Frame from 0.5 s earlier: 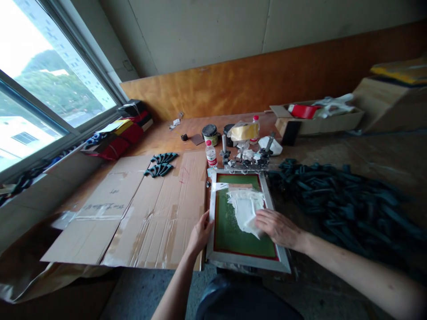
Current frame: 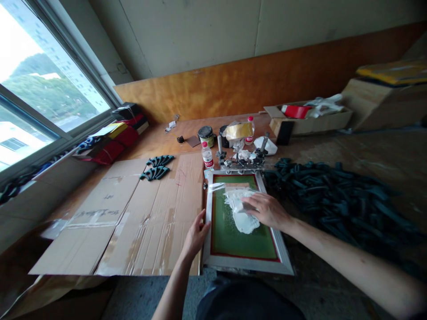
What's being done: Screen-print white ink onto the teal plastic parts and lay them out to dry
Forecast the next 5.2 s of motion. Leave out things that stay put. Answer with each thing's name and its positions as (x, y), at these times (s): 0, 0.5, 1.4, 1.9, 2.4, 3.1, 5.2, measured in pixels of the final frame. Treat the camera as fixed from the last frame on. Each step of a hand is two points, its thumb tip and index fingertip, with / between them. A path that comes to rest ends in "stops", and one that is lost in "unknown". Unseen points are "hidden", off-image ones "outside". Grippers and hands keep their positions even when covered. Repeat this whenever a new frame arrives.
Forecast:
screen-printing frame with green mesh: (243, 220) (250, 163) (245, 154) (251, 171) (243, 222) (242, 221) (247, 218)
small ink squeegee: (248, 204) hidden hidden (243, 156) (244, 197) (248, 204) (245, 177)
teal plastic handle: hidden (249, 216) hidden hidden (185, 228) stops
teal plastic handle: hidden hidden hidden (247, 218) hidden hidden (178, 232)
left hand: (210, 221)/(205, 212) (186, 166)/(198, 164) unknown
right hand: (247, 212)/(240, 205) (258, 207)/(265, 208) (295, 193)/(287, 190) (261, 216)/(250, 212) (246, 200)/(243, 199) (248, 210)/(240, 204) (274, 200)/(267, 198)

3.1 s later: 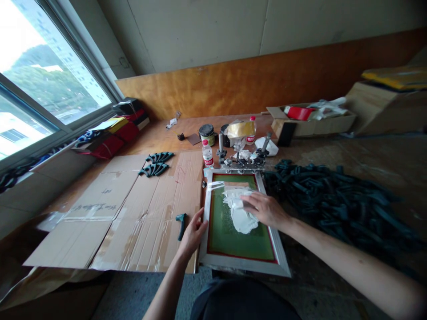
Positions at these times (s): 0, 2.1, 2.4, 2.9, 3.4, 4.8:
screen-printing frame with green mesh: (240, 220) (245, 217) (240, 219) (240, 219) (246, 212) (246, 154)
small ink squeegee: (247, 204) (245, 176) (244, 192) (247, 221) (244, 173) (244, 173)
left hand: (208, 220)/(203, 210) (196, 205)/(204, 206) (207, 221)/(204, 212) (207, 220)/(206, 213) (195, 199)/(203, 199) (187, 187)/(189, 195)
right hand: (246, 210)/(239, 203) (274, 201)/(266, 199) (246, 197)/(244, 196) (256, 222)/(248, 223) (260, 164)/(262, 152) (250, 216)/(244, 206)

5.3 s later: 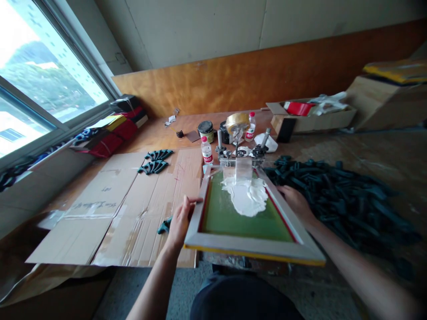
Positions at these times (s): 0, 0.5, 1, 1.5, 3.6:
screen-printing frame with green mesh: (246, 207) (239, 215) (239, 215) (252, 153) (240, 215)
small ink squeegee: (244, 169) (250, 216) (251, 206) hidden (243, 185)
left hand: (190, 197)/(202, 197) (206, 218)/(204, 210) (206, 217)/(204, 209) (182, 154)/(199, 159) (207, 222)/(202, 211)
right hand: (268, 192)/(264, 187) (255, 216)/(253, 220) (248, 212)/(244, 210) (263, 187)/(270, 191) (246, 189)/(244, 180)

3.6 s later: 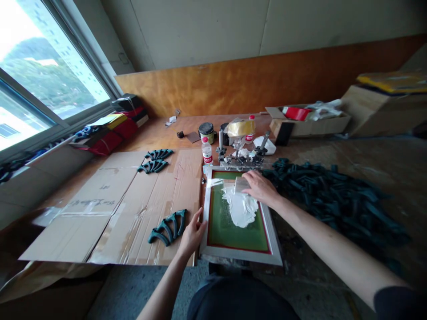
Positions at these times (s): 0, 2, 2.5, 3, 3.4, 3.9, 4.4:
screen-printing frame with green mesh: (238, 214) (255, 149) (255, 149) (245, 205) (238, 215) (238, 215) (254, 172)
small ink squeegee: (242, 185) hidden hidden (244, 169) (244, 204) (250, 217) (246, 150)
left hand: (206, 221)/(202, 210) (162, 235)/(168, 241) (174, 204)/(176, 210) (193, 192)/(202, 193) (205, 216)/(203, 207) (206, 214)/(203, 207) (187, 162)/(201, 167)
right hand: (245, 189)/(244, 180) (301, 214)/(292, 215) (256, 212)/(242, 209) unknown

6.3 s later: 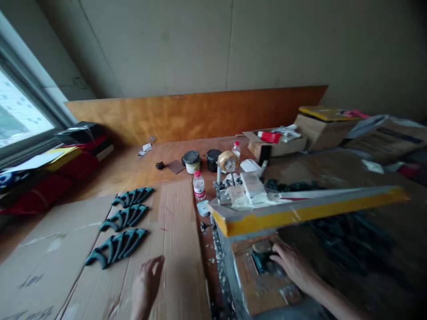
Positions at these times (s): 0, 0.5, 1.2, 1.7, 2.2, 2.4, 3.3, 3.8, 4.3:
screen-printing frame with green mesh: (287, 206) (287, 206) (287, 206) (296, 205) (263, 272) (263, 272) (307, 256) (313, 212) (313, 212)
small ink squeegee: (254, 187) (254, 187) hidden hidden (262, 233) (286, 286) (265, 202) hidden hidden
teal plastic handle: (264, 260) (217, 283) outside outside outside stops
teal plastic handle: hidden hidden hidden (272, 269) hidden hidden (292, 286) (255, 313) outside
left hand: (164, 262)/(163, 261) (228, 282)/(224, 286) outside (200, 220)/(214, 215) (223, 286)/(210, 268) (221, 286)/(213, 270) (205, 246)/(214, 235) (254, 294)/(261, 296) outside
right hand: (271, 251)/(273, 256) (283, 238)/(274, 234) (299, 221)/(289, 213) (276, 259)/(260, 257) (260, 232)/(254, 221) (282, 268)/(279, 276) unknown

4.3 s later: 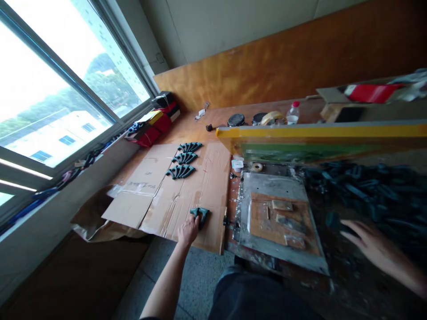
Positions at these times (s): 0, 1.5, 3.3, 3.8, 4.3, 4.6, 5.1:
screen-printing frame with green mesh: (307, 145) (270, 217) (292, 145) (292, 145) (271, 216) stops
small ink squeegee: hidden (279, 212) hidden hidden (277, 184) (278, 212) (286, 221)
left hand: (198, 220)/(196, 225) (233, 214)/(230, 205) unknown
right hand: (339, 231)/(333, 221) (296, 219)/(286, 221) (400, 225)/(387, 225) (287, 217)/(276, 212) (300, 188)/(299, 175) (287, 213)/(281, 216) (286, 219)/(277, 216)

